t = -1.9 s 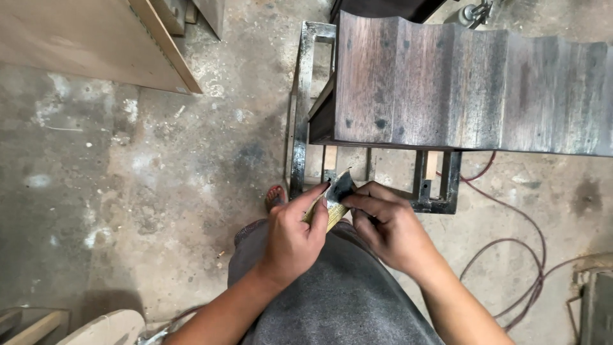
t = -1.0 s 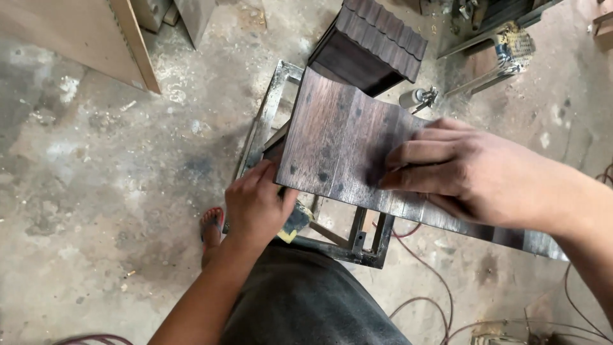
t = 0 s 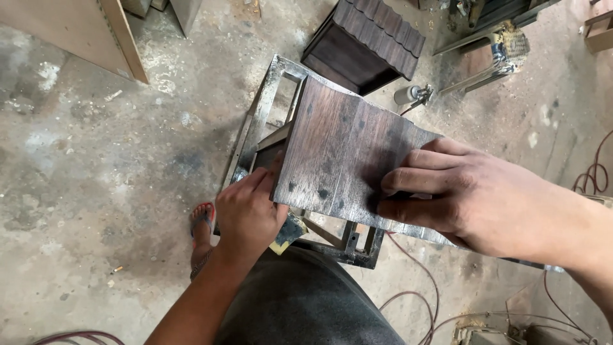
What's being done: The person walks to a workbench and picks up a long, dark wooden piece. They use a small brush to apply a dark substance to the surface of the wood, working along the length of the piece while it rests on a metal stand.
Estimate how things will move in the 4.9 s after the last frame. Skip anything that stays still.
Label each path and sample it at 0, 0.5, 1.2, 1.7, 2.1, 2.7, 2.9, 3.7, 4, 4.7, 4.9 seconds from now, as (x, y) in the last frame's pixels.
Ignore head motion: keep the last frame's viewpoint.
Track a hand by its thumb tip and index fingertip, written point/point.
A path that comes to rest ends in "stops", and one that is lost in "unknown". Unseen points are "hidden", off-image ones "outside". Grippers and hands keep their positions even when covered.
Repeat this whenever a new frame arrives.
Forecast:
yellow sandpaper scrap with dark putty: (287, 234) (285, 235) (290, 237) (289, 238) (289, 236) (291, 236) (291, 237) (197, 213) (181, 201) (107, 204) (96, 208)
small metal putty blade: (388, 196) (434, 127) (439, 126) (446, 126) (431, 149) (409, 194) (407, 197) (460, 282) (202, 244) (126, 204) (121, 204)
left hand: (275, 190)/(280, 152) (270, 196)/(269, 177) (266, 200)/(265, 208) (270, 195)/(261, 213) (265, 200)/(266, 204) (267, 203)/(268, 199) (268, 201)/(273, 180) (184, 169)/(191, 182) (168, 194)/(176, 185) (79, 202)/(109, 186) (71, 204)/(106, 188)
right hand: (410, 215)/(376, 211) (459, 138)/(435, 135) (431, 154)/(421, 146) (444, 145)/(421, 142) (452, 169)/(432, 164) (441, 205)/(407, 205) (435, 212)/(403, 210) (461, 306)/(452, 285) (219, 265)/(214, 252) (131, 224)/(120, 210) (124, 222)/(114, 207)

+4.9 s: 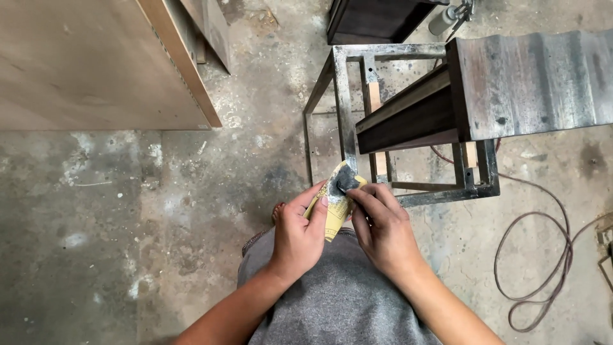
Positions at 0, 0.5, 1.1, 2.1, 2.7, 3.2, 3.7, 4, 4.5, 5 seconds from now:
yellow sandpaper scrap with dark putty: (336, 198) (346, 196) (356, 181) (343, 165) (383, 83) (409, 28) (408, 25) (408, 26) (413, 22) (422, 30)
small metal putty blade: (348, 191) (354, 185) (369, 178) (438, 187) (544, 195) (563, 78) (587, 46) (577, 50) (603, 76) (576, 118)
left hand: (324, 201)/(332, 184) (331, 195)/(339, 177) (339, 186)/(348, 170) (326, 161)/(331, 150) (415, 68)/(424, 62) (438, 64)/(443, 62) (435, 65)/(439, 64) (433, 66)/(433, 66) (439, 62)/(436, 66) (442, 60)/(434, 70)
right hand: (355, 202)/(346, 194) (360, 193)/(351, 187) (382, 187)/(371, 183) (443, 187)/(417, 185) (539, 204)/(546, 195) (556, 92)/(570, 75) (583, 60)/(593, 43) (571, 65)/(583, 45) (600, 86)/(610, 72) (570, 132)/(582, 113)

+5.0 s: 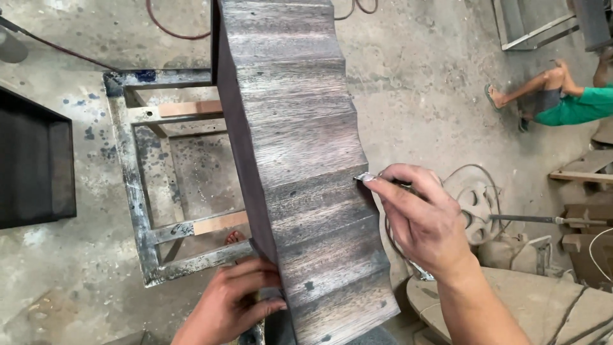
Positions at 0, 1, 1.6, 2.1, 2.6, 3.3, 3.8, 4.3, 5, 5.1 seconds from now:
yellow sandpaper scrap with dark putty: (253, 335) (258, 327) (257, 326) (263, 307) (264, 303) (247, 330) (246, 332) (247, 331) (260, 297) (261, 298)
small metal putty blade: (367, 178) (384, 162) (353, 127) (351, 127) (358, 128) (286, 135) (306, 157) (299, 171) (350, 146) (364, 149)
right hand: (384, 190)/(369, 183) (395, 177)/(386, 161) (366, 140)/(352, 131) (370, 141)/(353, 130) (379, 141)/(359, 130) (308, 151)/(288, 139) (327, 169)/(307, 158) (322, 185)/(300, 174) (368, 161)/(345, 147) (381, 158)/(363, 151)

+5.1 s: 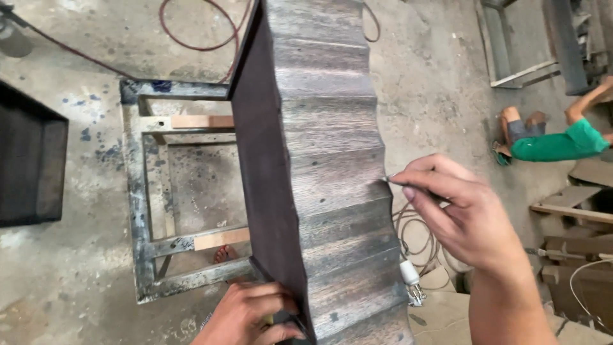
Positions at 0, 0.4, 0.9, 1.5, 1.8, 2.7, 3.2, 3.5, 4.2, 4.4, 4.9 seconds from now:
yellow sandpaper scrap with dark putty: (276, 321) (272, 318) (269, 315) (264, 311) (156, 263) (292, 230) (292, 211) (234, 210) (273, 296) (272, 297) (268, 298)
small metal putty blade: (393, 180) (381, 184) (385, 186) (419, 174) (459, 171) (332, 209) (335, 201) (342, 132) (314, 110) (338, 109) (312, 107)
left hand: (304, 324)/(299, 322) (302, 324)/(297, 315) (303, 323)/(295, 317) (278, 317)/(274, 296) (106, 253)/(143, 249) (275, 237)/(275, 203) (276, 212)/(284, 184) (212, 201)/(220, 190) (268, 281)/(285, 205) (269, 283)/(284, 205) (271, 290)/(291, 214)
right hand: (409, 190)/(392, 182) (400, 198)/(383, 186) (407, 202)/(388, 188) (431, 188)/(417, 176) (459, 184)/(458, 170) (356, 224)/(337, 213) (356, 216)/(335, 204) (359, 145)/(344, 129) (334, 130)/(315, 112) (357, 128)/(338, 111) (331, 126)/(311, 109)

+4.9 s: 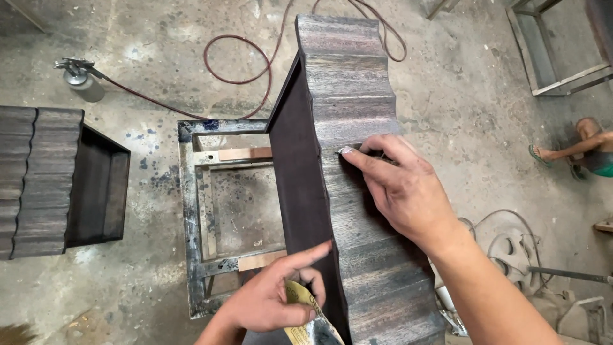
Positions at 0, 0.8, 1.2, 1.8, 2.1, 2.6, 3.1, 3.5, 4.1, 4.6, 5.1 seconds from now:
yellow sandpaper scrap with dark putty: (310, 320) (304, 321) (304, 320) (304, 317) (302, 316) (302, 318) (300, 315) (294, 302) (293, 300) (294, 303) (289, 306)
small metal putty blade: (346, 151) (354, 149) (344, 152) (360, 182) (357, 187) (360, 189) (355, 192) (416, 153) (405, 155) (398, 155) (409, 160)
left hand: (313, 313)/(329, 243) (309, 321)/(329, 247) (309, 320)/(331, 246) (309, 319)/(330, 247) (308, 319)/(331, 247) (308, 322)/(333, 252) (308, 322)/(332, 249) (309, 326)/(320, 253) (305, 324)/(319, 256) (309, 329)/(318, 252) (297, 323)/(314, 248)
right hand: (362, 166)/(345, 154) (375, 164)/(351, 150) (366, 168)/(344, 155) (381, 194)/(362, 181) (376, 201)/(355, 188) (384, 203)/(360, 190) (380, 206)/(356, 192) (425, 164)/(415, 154) (413, 168)/(400, 157) (414, 166)/(399, 154) (420, 173)/(406, 158)

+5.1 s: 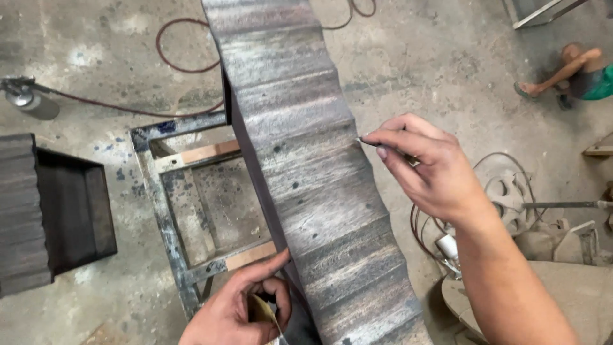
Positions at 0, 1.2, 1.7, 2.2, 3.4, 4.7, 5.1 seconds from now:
yellow sandpaper scrap with dark putty: (265, 318) (267, 327) outside hidden (456, 117) (378, 46) (376, 73)
small metal putty blade: (367, 142) (355, 159) (413, 167) (471, 186) (458, 107) outside outside
left hand: (277, 333)/(285, 251) (274, 331)/(283, 252) outside/(248, 292) unknown
right hand: (381, 154)/(362, 141) (374, 166)/(352, 155) (424, 174)/(413, 161) (476, 190)/(469, 189) (468, 105)/(460, 107) outside outside

